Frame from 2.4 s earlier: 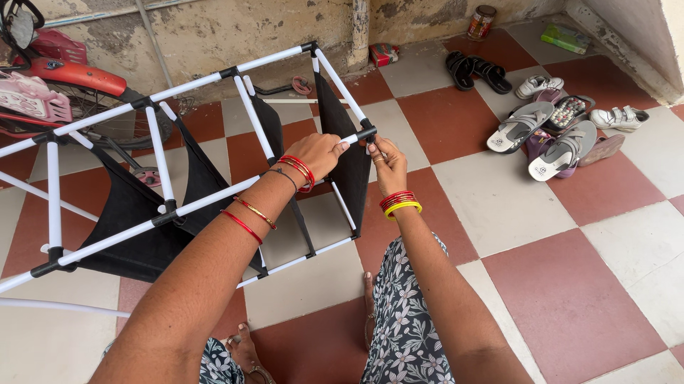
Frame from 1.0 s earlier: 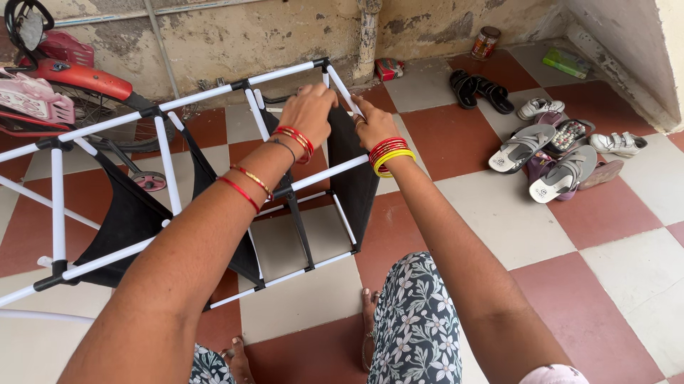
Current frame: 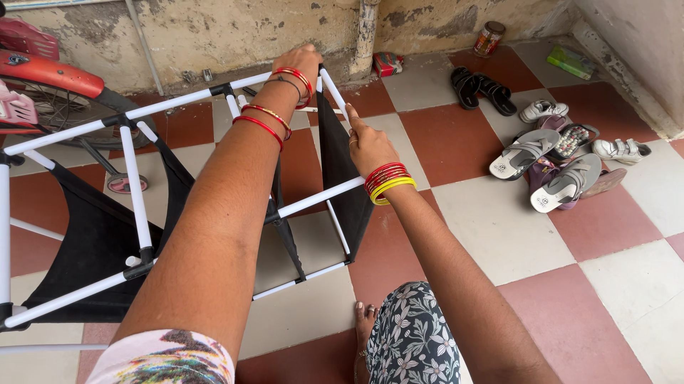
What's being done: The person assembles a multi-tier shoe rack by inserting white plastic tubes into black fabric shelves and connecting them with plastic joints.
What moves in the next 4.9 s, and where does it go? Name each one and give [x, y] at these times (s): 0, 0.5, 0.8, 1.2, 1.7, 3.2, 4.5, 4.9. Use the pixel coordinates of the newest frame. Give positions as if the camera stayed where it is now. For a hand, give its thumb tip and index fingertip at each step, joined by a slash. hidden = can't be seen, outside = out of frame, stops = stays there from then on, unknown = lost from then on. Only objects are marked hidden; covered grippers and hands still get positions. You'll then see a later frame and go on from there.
left hand: [305, 81]/[316, 67] [299, 82]/[314, 65] [308, 69]/[317, 65] [319, 60]/[310, 78] [311, 65]/[308, 76] [318, 77]/[318, 78] [326, 70]/[325, 75] [326, 69]/[327, 75]
right hand: [353, 131]/[347, 104] [352, 134]/[346, 106] [352, 135]/[347, 107] [348, 140]/[343, 110] [348, 140]/[343, 111] [317, 95]/[325, 93] [326, 83]/[325, 79] [324, 87]/[326, 87]

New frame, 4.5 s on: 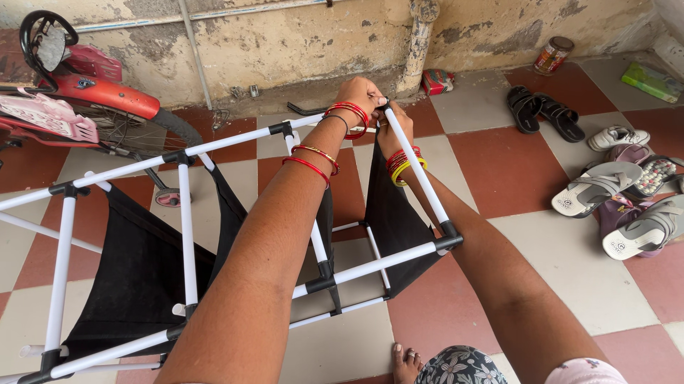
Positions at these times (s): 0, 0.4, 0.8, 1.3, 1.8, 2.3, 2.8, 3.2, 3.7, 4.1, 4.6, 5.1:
shoe rack of white tubes and black fabric shelves: [219, 245] [218, 244] [218, 246] [219, 243] [219, 244] [218, 243] [220, 240] [215, 241] [211, 252] [208, 248] [209, 245] [199, 256]
left hand: [383, 98]/[382, 103] [384, 98]/[384, 104] [383, 97]/[386, 101] [385, 100]/[375, 100] [385, 99]/[377, 101] [381, 107]/[379, 100] [381, 97]/[379, 98] [380, 95]/[380, 94] [390, 196]/[400, 180] [339, 234]/[349, 219] [296, 286]/[310, 292] [320, 264]/[318, 242]
right hand: [382, 112]/[381, 108] [380, 116]/[381, 115] [378, 119]/[376, 119] [385, 113]/[377, 116] [384, 115]/[377, 121] [381, 117]/[374, 123] [382, 117]/[377, 118] [410, 136]/[404, 123] [432, 157]/[420, 171] [406, 157]/[412, 163] [415, 155]/[429, 149] [348, 240]/[320, 226]

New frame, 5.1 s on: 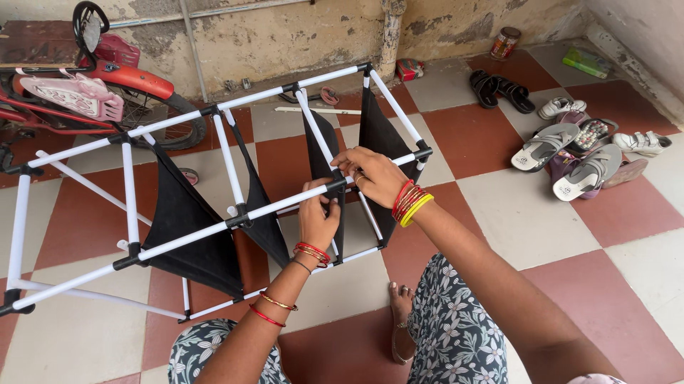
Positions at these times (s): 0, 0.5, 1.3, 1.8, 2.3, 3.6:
shoe rack of white tubes and black fabric shelves: [246, 192] [246, 192] [245, 188] [241, 190] [242, 191] [247, 206]
left hand: [334, 202]/[332, 184] [344, 189]/[341, 179] [345, 190]/[346, 183] [348, 190]/[347, 187] [344, 194]/[343, 188] [296, 132]/[302, 127]
right hand: [359, 172]/[338, 162] [345, 190]/[329, 175] [349, 178]/[333, 166] [344, 182]/[329, 168] [335, 194]/[330, 173] [326, 96]/[316, 95]

